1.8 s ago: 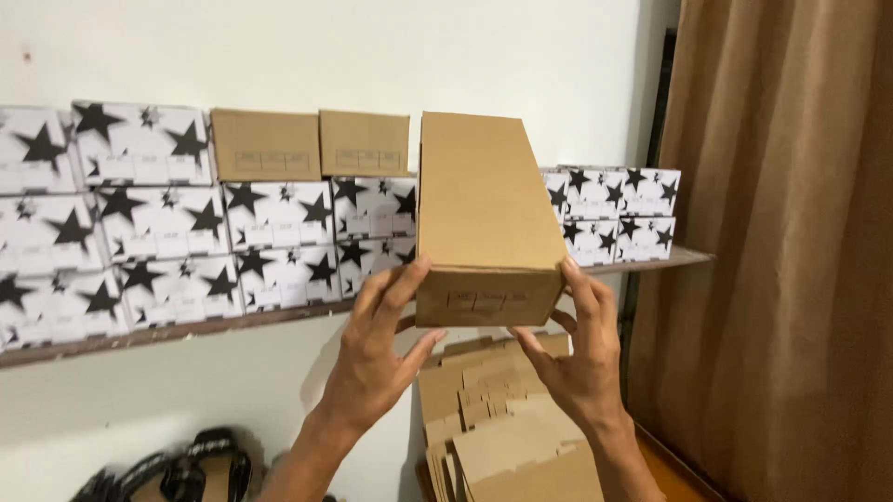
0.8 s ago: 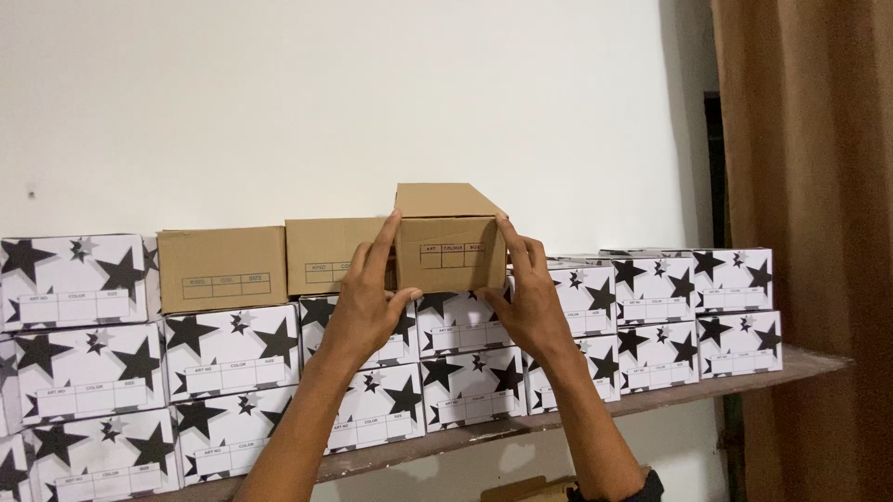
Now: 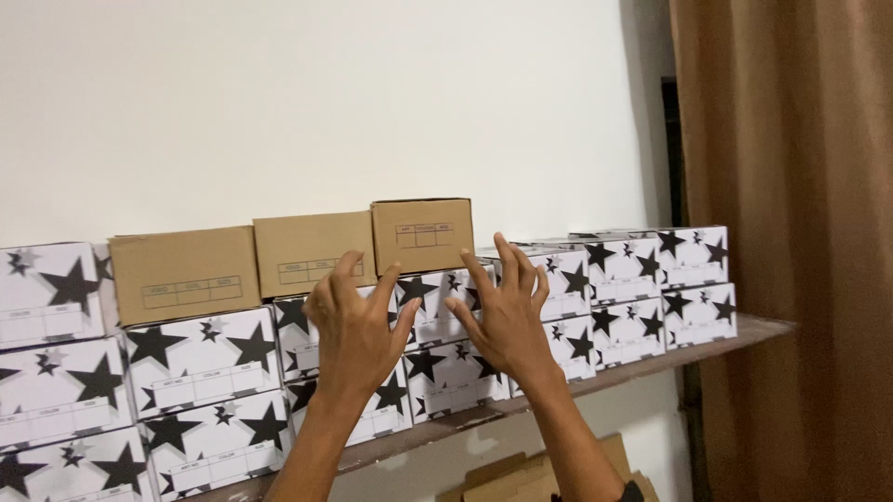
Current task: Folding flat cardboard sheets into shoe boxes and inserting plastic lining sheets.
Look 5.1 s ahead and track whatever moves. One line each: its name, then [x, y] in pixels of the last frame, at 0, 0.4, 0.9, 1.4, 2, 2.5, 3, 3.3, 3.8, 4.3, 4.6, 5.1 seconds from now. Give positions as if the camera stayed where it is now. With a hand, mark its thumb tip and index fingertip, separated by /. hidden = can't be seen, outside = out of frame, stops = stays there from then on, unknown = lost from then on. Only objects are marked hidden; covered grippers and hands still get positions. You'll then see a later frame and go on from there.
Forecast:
left hand: [415, 308]/[393, 272] outside outside outside outside outside outside outside outside outside outside outside
right hand: [449, 304]/[465, 257] outside outside outside outside outside outside outside unknown

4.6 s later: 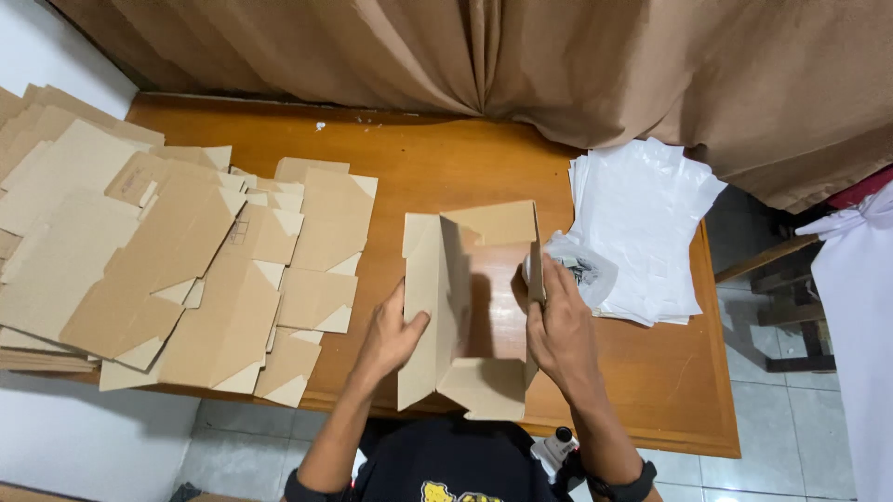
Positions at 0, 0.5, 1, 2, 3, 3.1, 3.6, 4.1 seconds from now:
foldable brown cardboard shoe box: [472, 307] [460, 306] [464, 309] [469, 305] [446, 289] [446, 292] stops
left hand: [426, 311]/[418, 270] [433, 300]/[422, 257] [458, 329]/[428, 275] [470, 373]/[451, 288] [438, 303]/[446, 274] [439, 302]/[447, 276] [442, 307]/[445, 283] [445, 307]/[446, 284]
right hand: [539, 300]/[538, 254] [503, 298]/[508, 257] [474, 299]/[489, 245] [467, 278]/[496, 223] [461, 340]/[470, 312] [467, 359]/[470, 332] [466, 316]/[470, 307] [470, 313]/[475, 304]

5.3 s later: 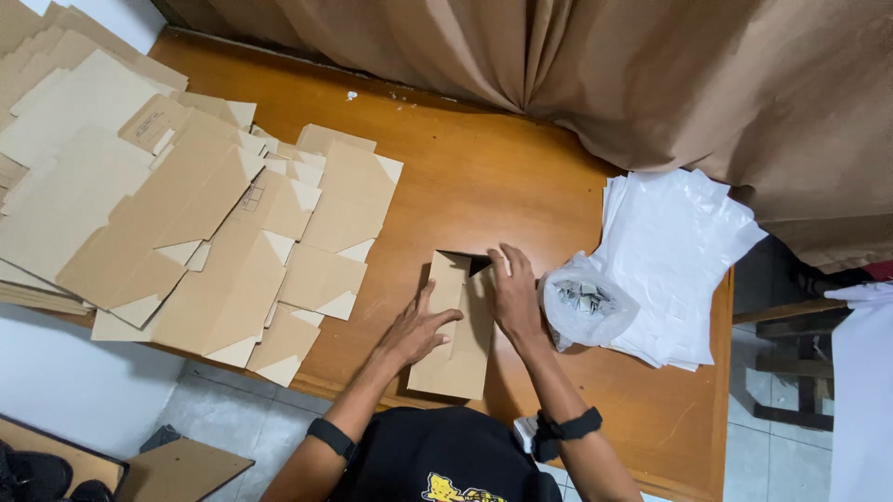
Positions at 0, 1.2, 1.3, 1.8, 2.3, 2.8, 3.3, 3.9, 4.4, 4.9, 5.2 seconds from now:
left hand: [447, 342]/[460, 316] [447, 341]/[458, 313] [447, 340]/[457, 313] [448, 342]/[460, 315] [446, 341]/[460, 312] [446, 340]/[458, 314] [449, 342]/[458, 315] [456, 345]/[463, 314] [455, 348]/[464, 313] [488, 267]/[479, 240] [460, 271]/[433, 246]
right hand: [485, 278]/[495, 253] [488, 290]/[500, 270] [490, 286]/[506, 272] [473, 288]/[503, 272] [488, 304]/[508, 282] [460, 357]/[462, 348] [474, 354]/[473, 352] [463, 354]/[469, 339] [477, 320]/[489, 291] [471, 378]/[488, 294] [474, 355]/[513, 325]

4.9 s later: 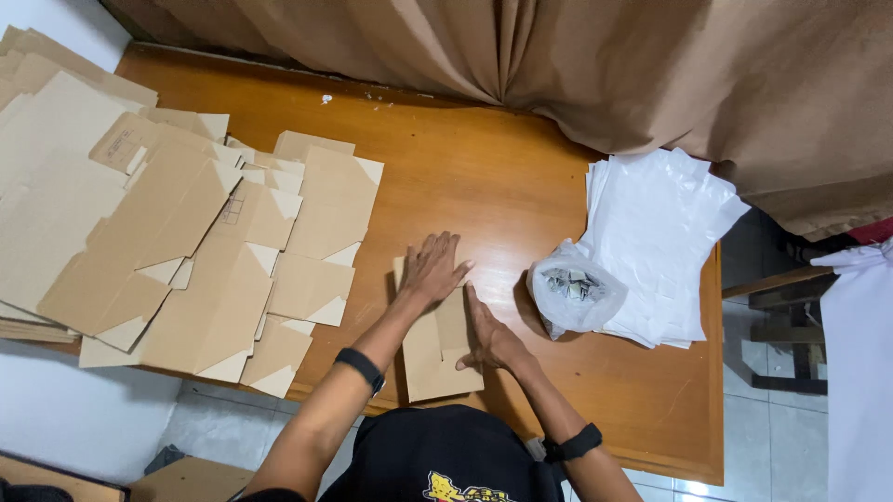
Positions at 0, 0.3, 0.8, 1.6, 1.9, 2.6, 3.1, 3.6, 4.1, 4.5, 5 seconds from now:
foldable brown cardboard shoe box: [440, 328] [429, 322] [429, 300] [438, 276] stops
left hand: [468, 259]/[458, 233] [441, 265]/[413, 242] [393, 266]/[362, 255] [395, 333]/[357, 288] [397, 344]/[361, 318] [378, 331]/[367, 307] [393, 346]/[372, 310] [476, 420]/[474, 367] [600, 404]/[592, 355] [685, 338]/[673, 311] [638, 314]/[635, 286]
right hand: [460, 372]/[471, 287] [461, 348]/[499, 315] [486, 294]/[496, 291] [484, 332]/[517, 288] [474, 357]/[509, 306] [480, 339]/[506, 305] [489, 356]/[521, 324] [531, 436]/[573, 409] [622, 411]/[657, 390] [674, 342]/[692, 322] [654, 314]/[659, 289]

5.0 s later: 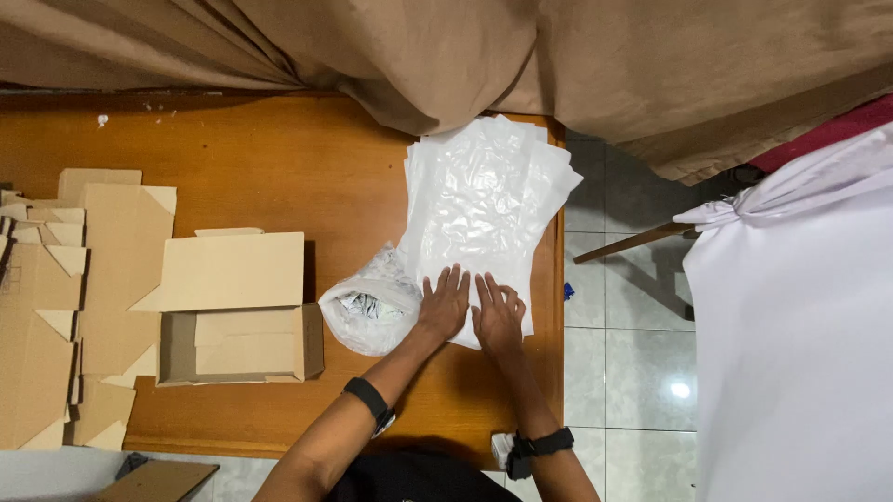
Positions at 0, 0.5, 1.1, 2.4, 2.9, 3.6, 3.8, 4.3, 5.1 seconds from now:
white plastic lining sheet: [477, 226] [473, 231] [388, 362] [226, 336] [200, 350] [217, 351] [243, 348] [256, 348] [206, 360]
left hand: [467, 305]/[463, 273] [458, 315]/[462, 311] [320, 380]/[327, 358] [145, 356]/[138, 340] [121, 374]/[110, 354] [169, 384]/[169, 338] [192, 381]/[196, 331] [204, 375]/[223, 329] [267, 354]/[270, 335]
right hand: [473, 307]/[478, 278] [478, 322]/[478, 314] [318, 416]/[320, 398] [290, 351]/[314, 330] [268, 361]/[296, 334] [263, 359]/[251, 323] [291, 340]/[278, 316] [295, 345]/[284, 312] [287, 364]/[296, 342]

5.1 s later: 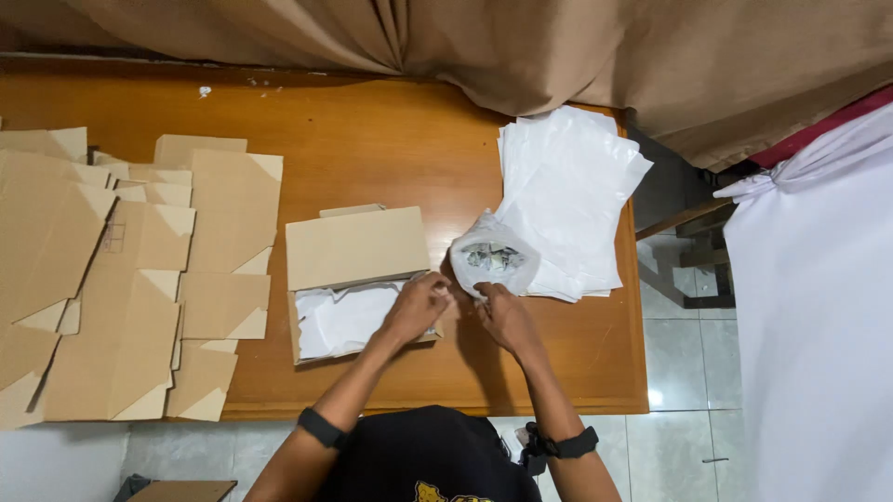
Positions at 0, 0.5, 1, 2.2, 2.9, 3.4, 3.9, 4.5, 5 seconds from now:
foldable brown cardboard shoe box: [361, 283] [361, 283] [361, 283] [373, 276] [352, 318] [364, 314] [360, 313] [364, 309] [366, 306]
left hand: [448, 299]/[446, 284] [499, 278]/[495, 253] [494, 272]/[496, 248] [304, 288]/[284, 261] [285, 315]/[285, 301] [323, 362]/[306, 319] [319, 349]/[297, 314] [319, 347]/[298, 313] [320, 339]/[296, 307]
right hand: [476, 304]/[476, 287] [515, 269]/[507, 253] [509, 259]/[509, 250] [432, 266]/[451, 243] [393, 316]/[415, 289] [383, 351]/[382, 325] [384, 347]/[374, 328] [404, 349]/[376, 329] [403, 349]/[383, 330]

